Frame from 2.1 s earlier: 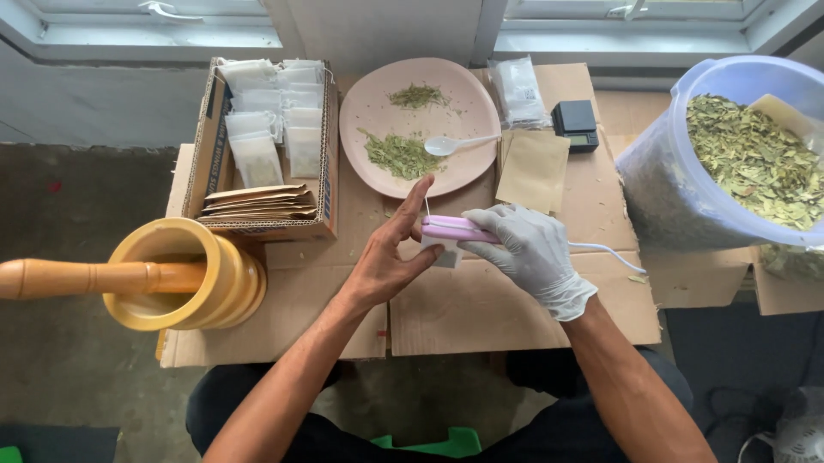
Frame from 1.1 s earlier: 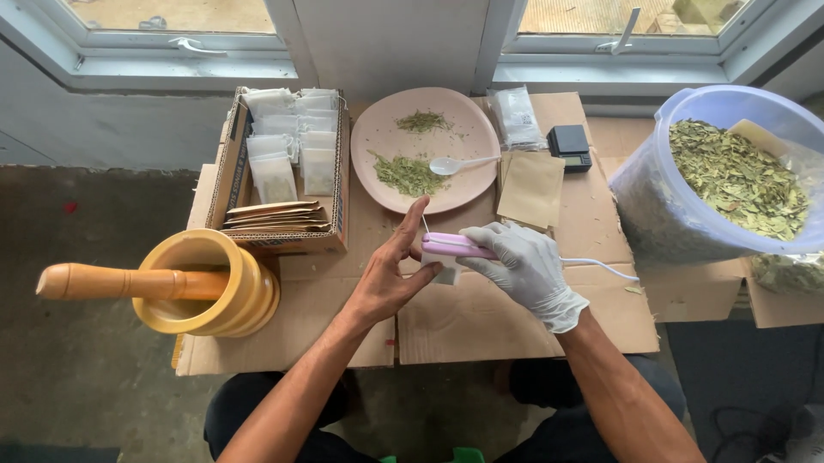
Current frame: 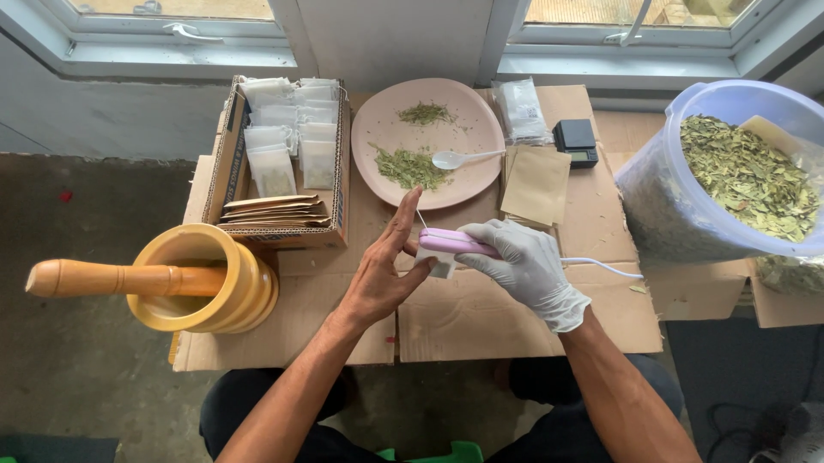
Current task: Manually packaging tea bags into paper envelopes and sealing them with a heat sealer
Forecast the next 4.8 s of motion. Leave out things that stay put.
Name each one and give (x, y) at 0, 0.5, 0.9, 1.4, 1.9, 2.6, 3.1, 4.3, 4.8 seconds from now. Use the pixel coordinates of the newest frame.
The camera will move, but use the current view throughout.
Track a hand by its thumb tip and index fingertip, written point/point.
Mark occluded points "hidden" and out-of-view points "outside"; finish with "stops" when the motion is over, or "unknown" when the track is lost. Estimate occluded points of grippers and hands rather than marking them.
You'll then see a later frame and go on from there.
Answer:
pink heat sealer: (476, 244) (481, 250) (483, 253) (481, 246) (482, 244) (518, 233) (612, 228) stops
white tea bag: (436, 260) (440, 264) (442, 267) (441, 265) (441, 263) (438, 252) (428, 239) (420, 245) (439, 256)
left hand: (429, 262)/(418, 192) (432, 265)/(421, 195) (434, 267)/(423, 195) (436, 268)/(424, 196) (435, 266)/(418, 194) (429, 263)/(409, 193) (418, 249)/(387, 180) (412, 257)/(379, 183) (430, 269)/(402, 190)
right hand: (463, 256)/(464, 235) (463, 265)/(461, 244) (463, 263)/(460, 251) (461, 263)/(462, 238) (463, 259)/(463, 233) (498, 250)/(507, 205) (590, 242)/(628, 212) (536, 233)/(538, 197) (575, 176)/(574, 163)

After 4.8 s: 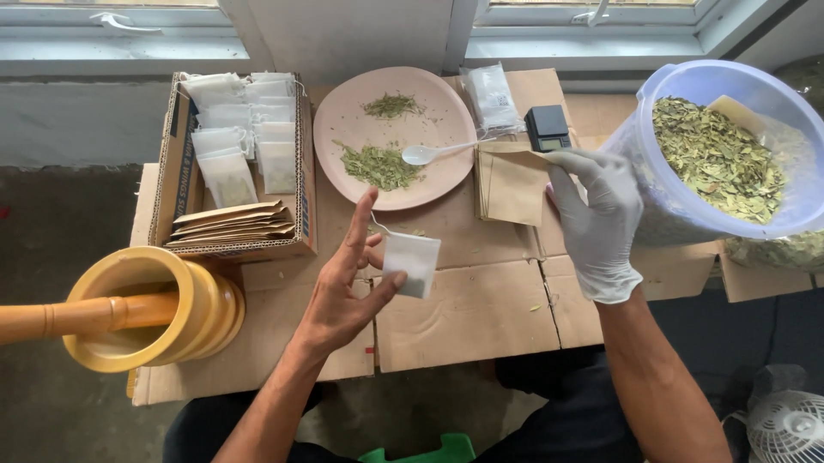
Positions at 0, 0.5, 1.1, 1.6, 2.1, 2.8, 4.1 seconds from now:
white tea bag: (411, 265) (426, 280) (432, 288) (462, 241) (441, 257) hidden hidden
brown paper envelope: (520, 180) (406, 291) (412, 299) (412, 292) (405, 284) (418, 277) (425, 283)
left hand: (403, 278)/(366, 198) (410, 290)/(394, 210) (419, 298)/(414, 217) (410, 291)/(371, 199) (396, 272)/(351, 195) (435, 304)/(444, 256) (426, 313)/(429, 224)
right hand: (547, 169)/(547, 157) (427, 267)/(422, 243) (433, 280)/(431, 258) (464, 236)/(470, 188) (439, 264)/(430, 258) (428, 280)/(436, 281) (440, 283)/(439, 275)

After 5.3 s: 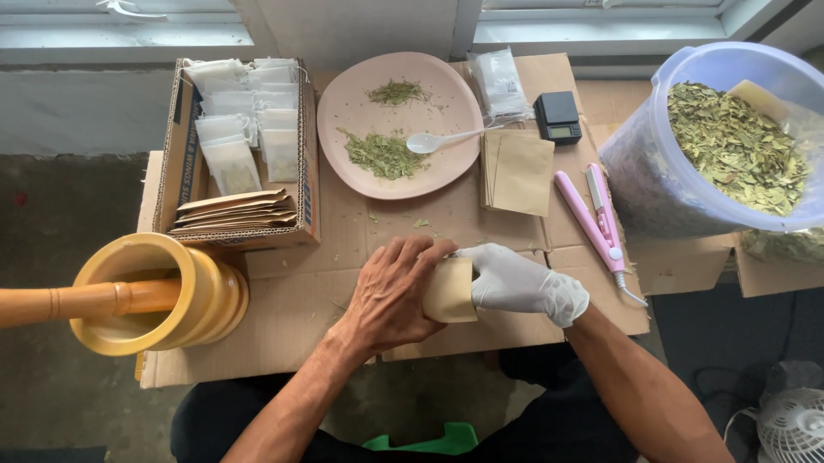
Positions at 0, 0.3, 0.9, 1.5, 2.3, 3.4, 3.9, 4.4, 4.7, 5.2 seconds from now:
white tea bag: hidden hidden hidden (464, 280) (468, 231) (442, 240) (435, 238) (423, 234) (427, 248) (427, 245)
brown paper envelope: (444, 289) (445, 294) (441, 275) (435, 273) (433, 264) (412, 251) (411, 253) stops
left hand: (443, 320)/(454, 244) (439, 324)/(453, 250) (455, 305)/(452, 232) (449, 296)/(440, 240) (453, 296)/(427, 228) (438, 263)/(405, 212) (434, 265)/(408, 217) (429, 265)/(408, 222) (427, 263)/(403, 223) (431, 269)/(407, 231)
right hand: (447, 296)/(445, 282) (450, 298)/(443, 288) (457, 282)/(443, 262) (461, 267)/(446, 250) (472, 232)/(469, 211) (437, 251)/(432, 236) (439, 254)/(422, 245) (418, 284)/(408, 257) (424, 273)/(413, 254) (420, 264)/(431, 184)

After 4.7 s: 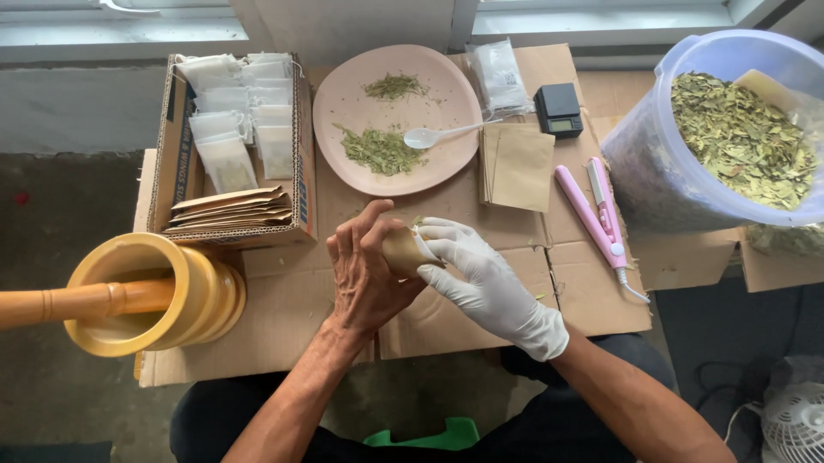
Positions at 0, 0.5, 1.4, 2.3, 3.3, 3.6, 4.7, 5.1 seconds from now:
brown paper envelope: (402, 252) (407, 256) (400, 248) (418, 250) (426, 253) (431, 236) (419, 276) (414, 260)
left hand: (424, 261)/(399, 221) (429, 267)/(403, 229) (418, 259)/(392, 216) (433, 270)/(422, 225) (432, 278)/(435, 227) (403, 262)/(406, 220) (427, 288)/(437, 260) (395, 248)/(430, 252)
right hand: (421, 271)/(410, 252) (416, 263)/(426, 181) (427, 256)/(421, 234) (408, 269)/(406, 257) (410, 272)/(407, 240) (444, 261)/(441, 216) (430, 319)/(409, 235) (414, 291)/(395, 261)

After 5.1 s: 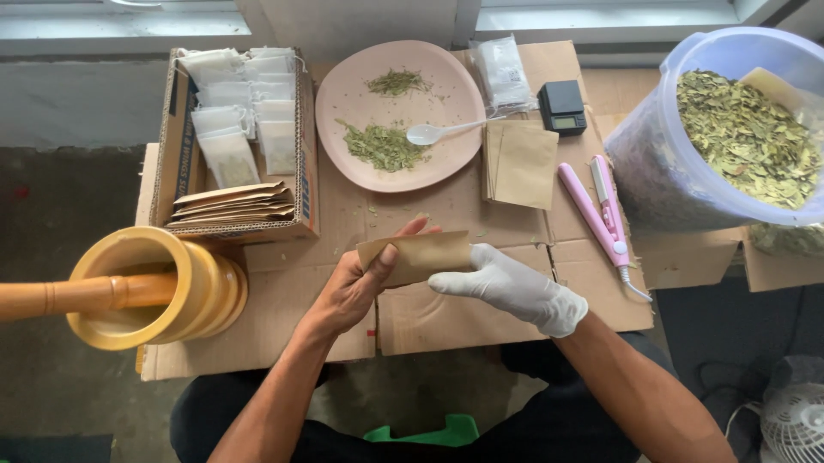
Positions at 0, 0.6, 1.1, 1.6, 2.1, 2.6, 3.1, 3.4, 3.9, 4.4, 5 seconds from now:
brown paper envelope: (415, 257) (416, 259) (398, 238) (400, 241) (411, 246) (433, 277) (425, 278) (423, 277) (415, 292) (422, 306) (418, 286)
left hand: (395, 244)/(431, 249) (401, 248)/(427, 228) (366, 237)/(392, 197) (371, 240)/(394, 201) (398, 254)/(418, 244) (410, 269)/(419, 266) (422, 277)/(422, 257) (398, 254)/(404, 248) (392, 251)/(405, 235) (394, 256)/(410, 249) (411, 244)/(414, 235)
right hand: (414, 287)/(396, 257) (424, 301)/(405, 247) (438, 244)/(446, 215) (434, 247)/(442, 216) (450, 242)/(447, 224) (449, 261)/(441, 247) (443, 261)/(444, 253) (447, 246)/(445, 241) (428, 249)/(420, 234) (434, 261)/(423, 246) (435, 239)/(431, 237)

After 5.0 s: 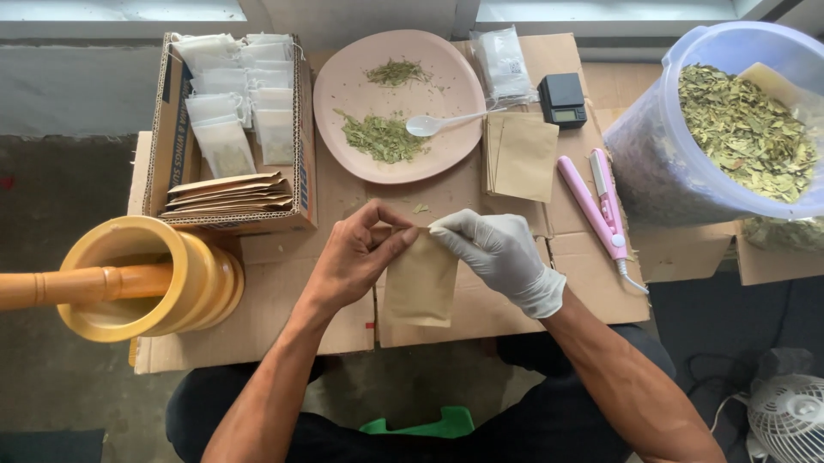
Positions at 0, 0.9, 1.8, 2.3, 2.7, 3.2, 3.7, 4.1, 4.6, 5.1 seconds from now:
pink heat sealer: (600, 207) (597, 200) (527, 234) (479, 233) (472, 227) (467, 225) (467, 219) (466, 224) (475, 240) (475, 226)
brown paper envelope: (421, 277) (410, 235) (411, 237) (423, 249) (416, 242) (415, 242) (417, 238) (417, 239) (424, 244) (427, 241)
left hand: (414, 234)/(417, 226) (399, 245)/(403, 239) (393, 249)/(408, 239) (422, 257)/(426, 249) (417, 251)/(423, 242) (413, 251)/(418, 244) (412, 249)/(416, 233) (413, 261)/(416, 240) (415, 266)/(418, 250) (416, 267)/(418, 254)
right hand: (438, 230)/(434, 227) (586, 214)/(633, 190) (510, 271)/(502, 227) (456, 245)/(466, 216) (457, 234)/(461, 215) (454, 227)/(456, 212) (451, 219)/(451, 207) (456, 227)/(453, 228) (470, 242)/(460, 257) (472, 228)/(457, 228)

